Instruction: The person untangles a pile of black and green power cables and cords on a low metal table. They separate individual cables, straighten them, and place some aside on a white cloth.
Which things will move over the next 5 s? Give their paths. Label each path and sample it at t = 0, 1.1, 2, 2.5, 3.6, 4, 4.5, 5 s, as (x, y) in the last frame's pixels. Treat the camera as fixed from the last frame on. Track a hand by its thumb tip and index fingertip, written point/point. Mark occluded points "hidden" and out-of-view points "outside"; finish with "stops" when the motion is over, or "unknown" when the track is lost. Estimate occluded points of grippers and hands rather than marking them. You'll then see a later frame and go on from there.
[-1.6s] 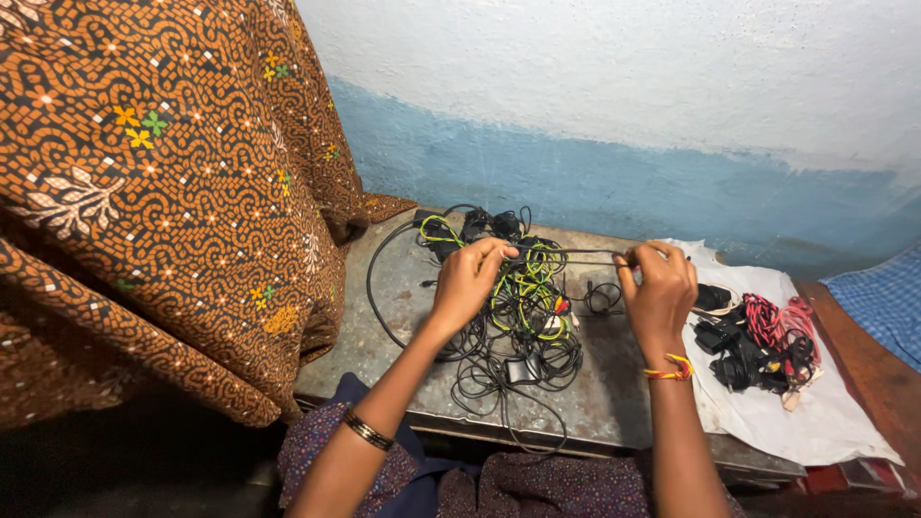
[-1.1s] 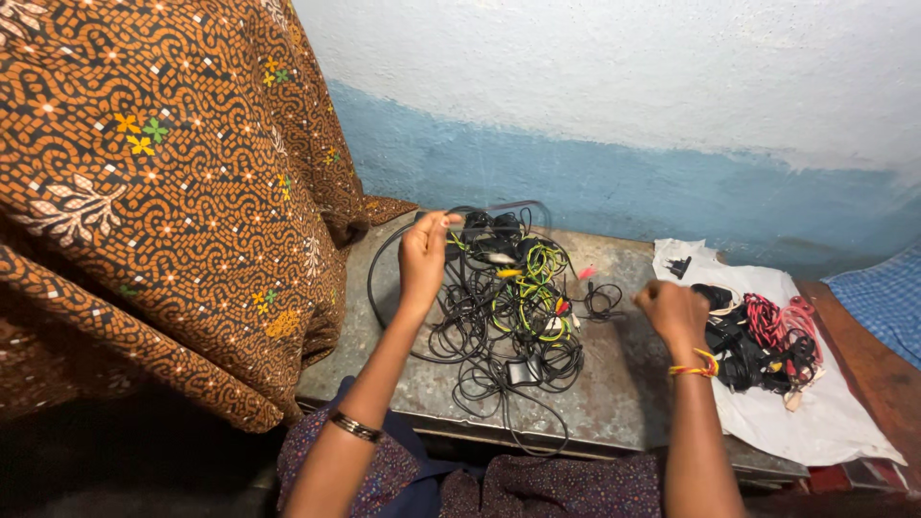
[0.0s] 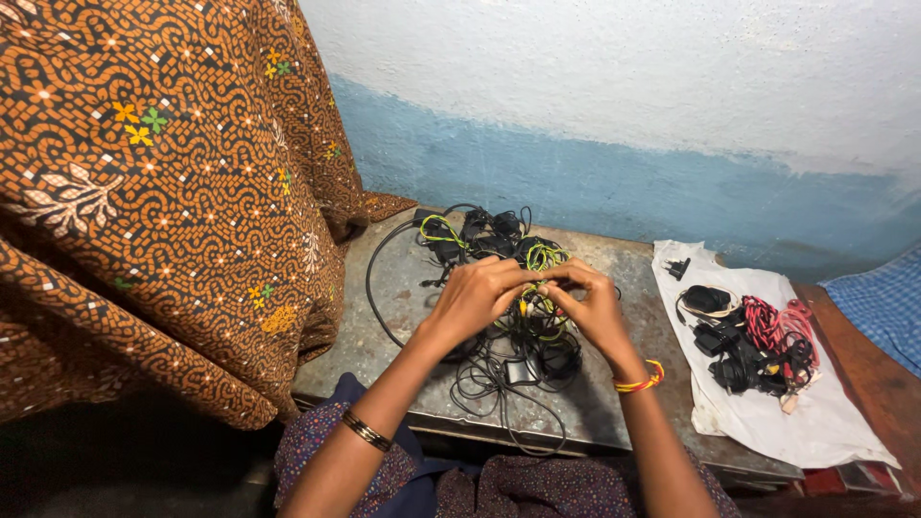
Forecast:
black AV cable with red, yellow and white plugs: (532, 285) (530, 281) (536, 282) (534, 295) (561, 272) (569, 269) (547, 287) (534, 287)
left hand: (524, 286)/(536, 272) (511, 271)/(521, 274) (518, 287)/(519, 279) (528, 294)/(529, 307) (529, 291)/(530, 298) (519, 278)/(522, 284) (523, 286)/(518, 281) (523, 290)/(512, 291)
right hand: (544, 289)/(542, 277) (543, 289)/(544, 253) (556, 287)/(542, 272) (546, 302)/(550, 293) (596, 267)/(591, 232) (616, 256)/(612, 251) (572, 312)/(574, 291) (547, 294)/(539, 282)

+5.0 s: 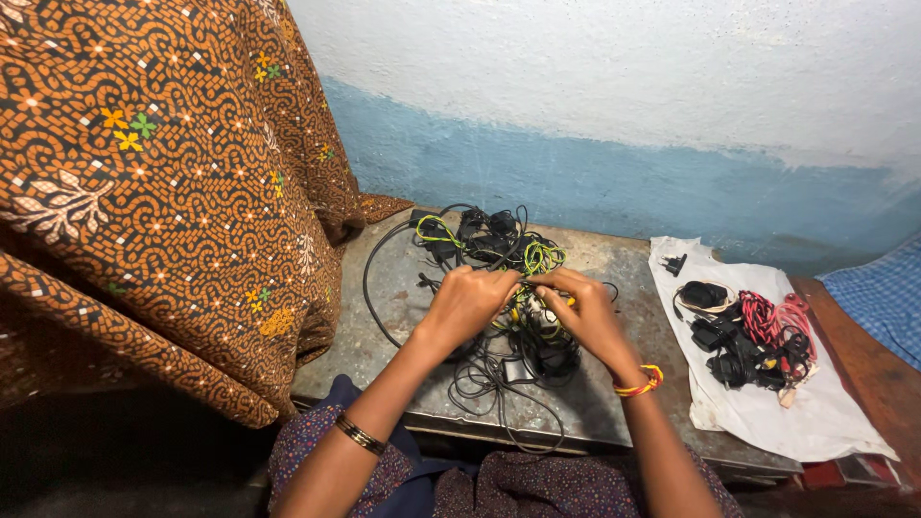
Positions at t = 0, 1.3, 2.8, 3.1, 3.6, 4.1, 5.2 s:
left hand: (517, 288)/(506, 289) (511, 275)/(521, 293) (520, 281)/(514, 278) (521, 294)/(517, 302) (499, 263)/(502, 272) (514, 279)/(505, 283) (521, 297)/(524, 308)

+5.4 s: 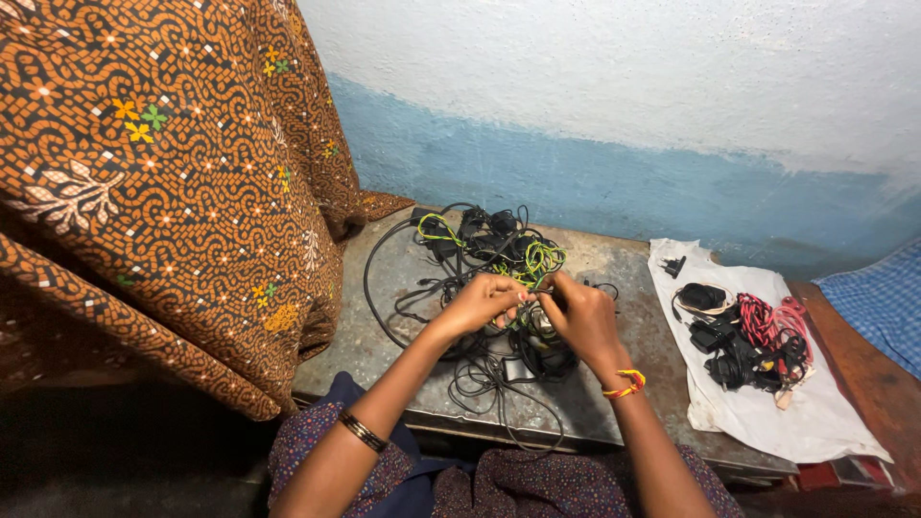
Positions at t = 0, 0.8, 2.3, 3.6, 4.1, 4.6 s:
left hand: (523, 295)/(529, 302) (518, 295)/(520, 292) (516, 275)/(515, 272) (525, 307)/(525, 299) (529, 286)/(535, 286) (525, 290)/(525, 289)
right hand: (541, 293)/(549, 285) (535, 295)/(542, 291) (535, 295)/(515, 281) (537, 312)/(543, 308) (534, 300)/(538, 300) (550, 295)/(559, 288)

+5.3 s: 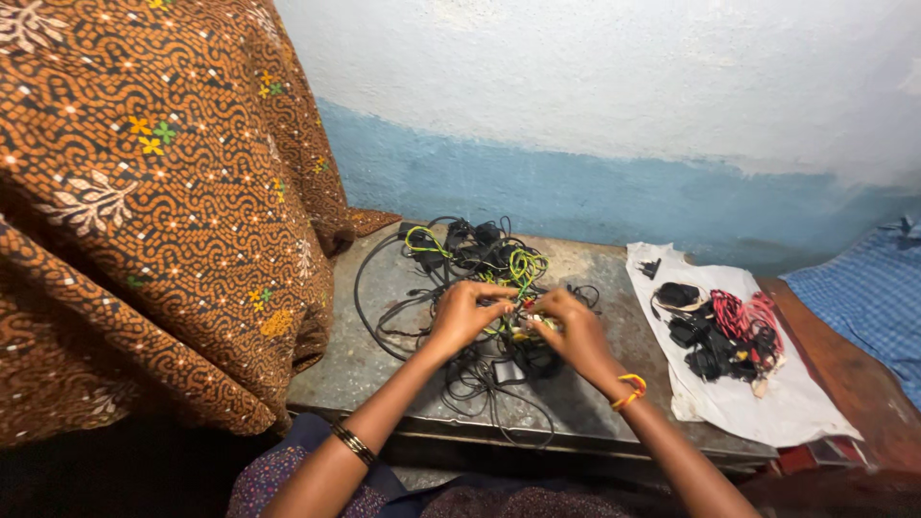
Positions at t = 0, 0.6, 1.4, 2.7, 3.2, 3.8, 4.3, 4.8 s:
left hand: (510, 305)/(511, 292) (507, 307)/(501, 303) (512, 305)/(512, 302) (507, 298)/(507, 294) (515, 302)/(517, 296) (516, 307)/(512, 319) (510, 298)/(516, 308) (507, 291)/(510, 285)
right hand: (529, 322)/(530, 309) (527, 316)/(535, 311) (526, 316)/(536, 287) (524, 313)/(529, 309) (523, 314)/(531, 284) (530, 314)/(530, 304) (533, 302)/(522, 299) (550, 287)/(538, 285)

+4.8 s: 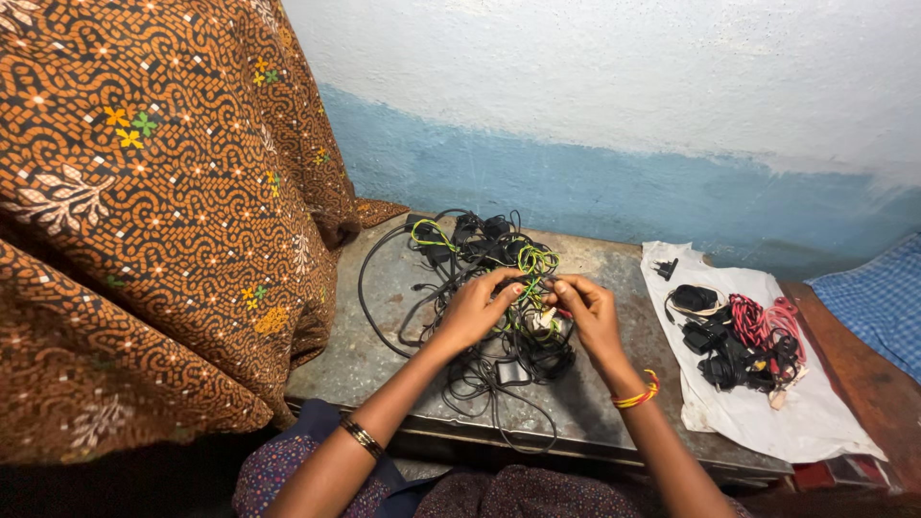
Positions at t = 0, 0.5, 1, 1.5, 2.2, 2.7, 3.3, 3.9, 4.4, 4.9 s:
black AV cable with red, yellow and white plugs: (534, 288) (520, 292) (496, 294) (469, 285) (527, 285) (545, 287) (485, 290) (464, 271) (511, 296) (513, 281)
left hand: (515, 287)/(518, 281) (519, 280)/(532, 273) (469, 247)/(485, 261) (445, 225)/(459, 242) (512, 267)/(511, 280) (541, 297)/(540, 311) (460, 241)/(475, 262) (469, 246)/(453, 237) (523, 311)/(494, 282) (504, 271)/(513, 283)
right hand: (561, 285)/(548, 282) (536, 297)/(532, 296) (512, 316)/(508, 297) (497, 331)/(492, 332) (550, 286)/(554, 280) (558, 284)/(563, 275) (501, 324)/(506, 319) (517, 320)/(532, 319) (542, 298)/(545, 298) (533, 302)/(542, 308)

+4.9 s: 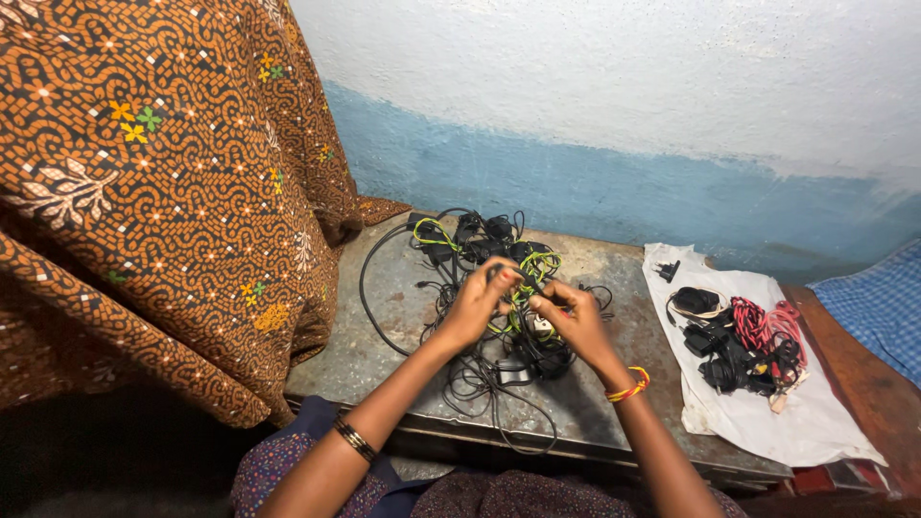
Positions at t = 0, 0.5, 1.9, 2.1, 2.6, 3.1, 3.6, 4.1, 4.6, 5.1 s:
black AV cable with red, yellow and white plugs: (515, 281) (461, 270) (508, 279) (496, 278) (498, 281) (486, 253) (417, 243) (424, 267) (479, 278) (491, 284)
left hand: (507, 270)/(515, 282) (430, 223)/(454, 237) (523, 283)/(511, 295) (511, 274)/(505, 289) (521, 294)/(502, 295) (490, 242)/(489, 258) (388, 200)/(412, 201) (394, 213)/(405, 228) (495, 255)/(493, 252) (499, 264)/(504, 262)
right hand: (535, 301)/(543, 308) (510, 327)/(522, 326) (556, 283)/(551, 294) (554, 282)/(550, 297) (547, 285)/(545, 301) (532, 286)/(528, 292) (552, 226)/(549, 226) (498, 338)/(502, 346) (498, 319)/(495, 293) (499, 322)/(506, 309)

